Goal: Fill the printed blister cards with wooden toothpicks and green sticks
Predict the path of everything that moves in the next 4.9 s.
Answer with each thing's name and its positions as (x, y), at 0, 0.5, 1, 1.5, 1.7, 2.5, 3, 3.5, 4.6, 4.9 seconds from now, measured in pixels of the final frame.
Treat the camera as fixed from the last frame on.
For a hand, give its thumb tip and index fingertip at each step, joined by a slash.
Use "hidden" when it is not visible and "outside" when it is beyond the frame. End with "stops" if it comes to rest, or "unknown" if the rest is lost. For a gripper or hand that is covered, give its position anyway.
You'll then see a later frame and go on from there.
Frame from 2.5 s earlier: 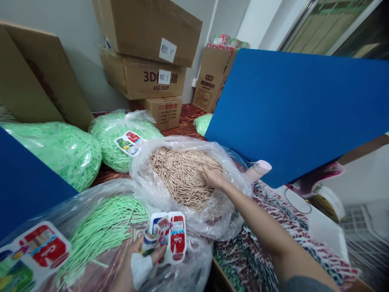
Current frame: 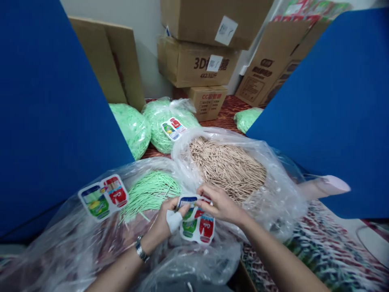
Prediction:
printed cola and lime blister card: (190, 205) (170, 216) (171, 222) (172, 219) (174, 218) (170, 221) (173, 231) (170, 228) (167, 200) (163, 202)
bunch of green sticks: hidden hidden hidden hidden hidden hidden hidden (157, 174) (188, 173) (167, 192)
left hand: (190, 205)/(189, 209) (172, 227)/(162, 235) (170, 233)/(159, 242) (171, 233)/(158, 240) (172, 231)/(160, 238) (170, 236)/(158, 242) (166, 250)/(161, 257) (172, 244)/(161, 251) (166, 213)/(159, 223) (163, 210)/(159, 217)
right hand: (196, 202)/(197, 198) (172, 191)/(165, 193) (167, 186)/(172, 181) (171, 181)/(171, 181) (168, 178)/(167, 181) (164, 179)/(165, 185) (164, 200)/(165, 198) (156, 176)/(158, 177) (177, 181)/(170, 188) (168, 196)/(160, 187)

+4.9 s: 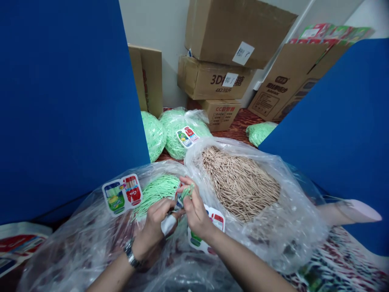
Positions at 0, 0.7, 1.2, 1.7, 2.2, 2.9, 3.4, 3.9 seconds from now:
printed cola and lime blister card: (179, 203) (178, 204) (172, 209) (161, 241) (157, 222) (157, 223) (145, 216) (122, 196)
bunch of green sticks: (187, 192) (171, 202) (163, 204) hidden hidden hidden hidden hidden
small pinch of green sticks: hidden hidden hidden hidden (178, 188) (165, 211) hidden hidden
left hand: (179, 210)/(176, 216) (176, 211)/(175, 206) (170, 213)/(170, 205) (164, 247)/(163, 254) (162, 228)/(162, 227) (162, 229)/(166, 229) (143, 218)/(143, 214) (118, 197)/(100, 187)
right hand: (188, 196)/(180, 188) (188, 191)/(187, 186) (182, 198)/(184, 196) (177, 193)/(175, 192) (178, 193)/(180, 180) (170, 211)/(168, 204) (173, 216)/(165, 203) (214, 217)/(220, 213)

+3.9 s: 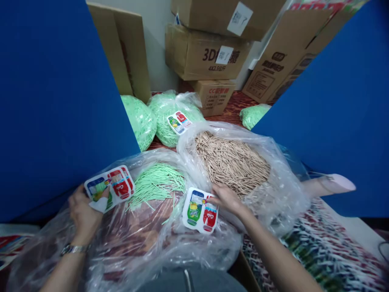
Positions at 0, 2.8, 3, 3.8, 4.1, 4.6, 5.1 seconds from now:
printed cola and lime blister card: (201, 211) (199, 205) (199, 205) (208, 194) (206, 189) (199, 189) (195, 193)
bunch of wooden toothpicks: hidden hidden (261, 163) (254, 159) (229, 169) (209, 183) hidden
left hand: (107, 190)/(84, 181) (213, 221)/(208, 207) (215, 217)/(210, 205) (216, 200)/(209, 201) (208, 193)/(205, 198) (203, 193)/(199, 196) (199, 197)/(195, 199)
right hand: (208, 200)/(214, 196) (262, 167)/(260, 166) (262, 163)/(259, 163) (249, 162)/(240, 162) (228, 170)/(218, 170) (229, 172)/(221, 159) (244, 170)/(244, 171)

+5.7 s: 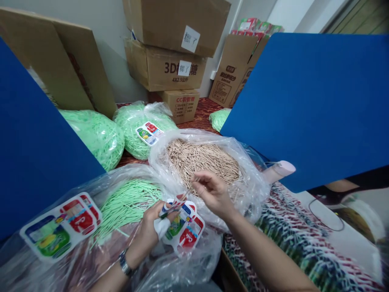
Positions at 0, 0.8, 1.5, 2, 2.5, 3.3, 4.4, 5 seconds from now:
printed cola and lime blister card: (172, 208) (167, 215) (157, 231) (155, 228) (139, 223) (133, 213) (125, 208) (127, 215)
bunch of green sticks: hidden hidden hidden (149, 186) (144, 169) (133, 181) hidden hidden
left hand: (175, 213)/(172, 215) (169, 223)/(170, 221) (155, 248)/(141, 259) (150, 242)/(137, 252) (137, 232)/(127, 247) (130, 227)/(128, 230) (118, 224)/(123, 217) (125, 221)/(121, 212)
right hand: (194, 185)/(192, 176) (164, 213)/(174, 213) (149, 189)/(149, 188) (149, 187)/(149, 188) (140, 176)/(139, 180) (126, 193)/(119, 192) (132, 194)/(131, 194) (132, 201)/(134, 204)

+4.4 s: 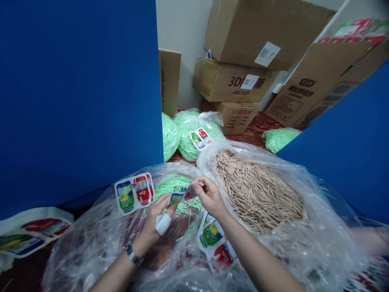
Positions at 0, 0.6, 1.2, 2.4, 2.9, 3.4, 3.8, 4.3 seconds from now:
printed cola and lime blister card: (182, 195) (181, 202) (181, 204) (179, 213) (135, 195) stops
printed cola and lime blister card: (217, 245) (217, 245) (217, 245) (217, 245) (217, 245) (222, 232) (225, 233) (214, 229)
left hand: (176, 206)/(180, 202) (180, 207)/(176, 197) (179, 211)/(173, 210) (177, 219)/(174, 214) (135, 195)/(129, 193) (129, 190)/(108, 181) (220, 249)/(208, 202) (223, 235)/(216, 237)
right hand: (192, 186)/(189, 186) (190, 192)/(189, 195) (191, 194)/(189, 194) (193, 208)/(192, 212) (227, 220)/(230, 213) (232, 217)/(233, 220) (229, 216)/(222, 215) (217, 225)/(224, 224)

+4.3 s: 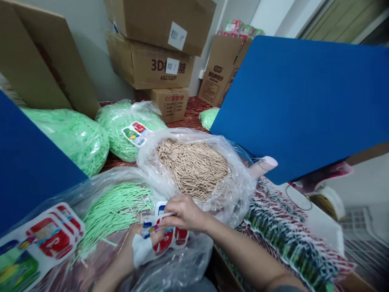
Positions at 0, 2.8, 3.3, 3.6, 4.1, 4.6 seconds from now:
printed cola and lime blister card: (156, 231) hidden (162, 220) (171, 211) (174, 206) (170, 204)
bunch of wooden toothpicks: hidden hidden (197, 173) (202, 167) (199, 172) (181, 187)
right hand: (156, 227)/(166, 220) (197, 175)/(197, 176) (192, 167)/(191, 169) (200, 166)/(196, 168) (193, 176)/(188, 177) (183, 190)/(177, 182)

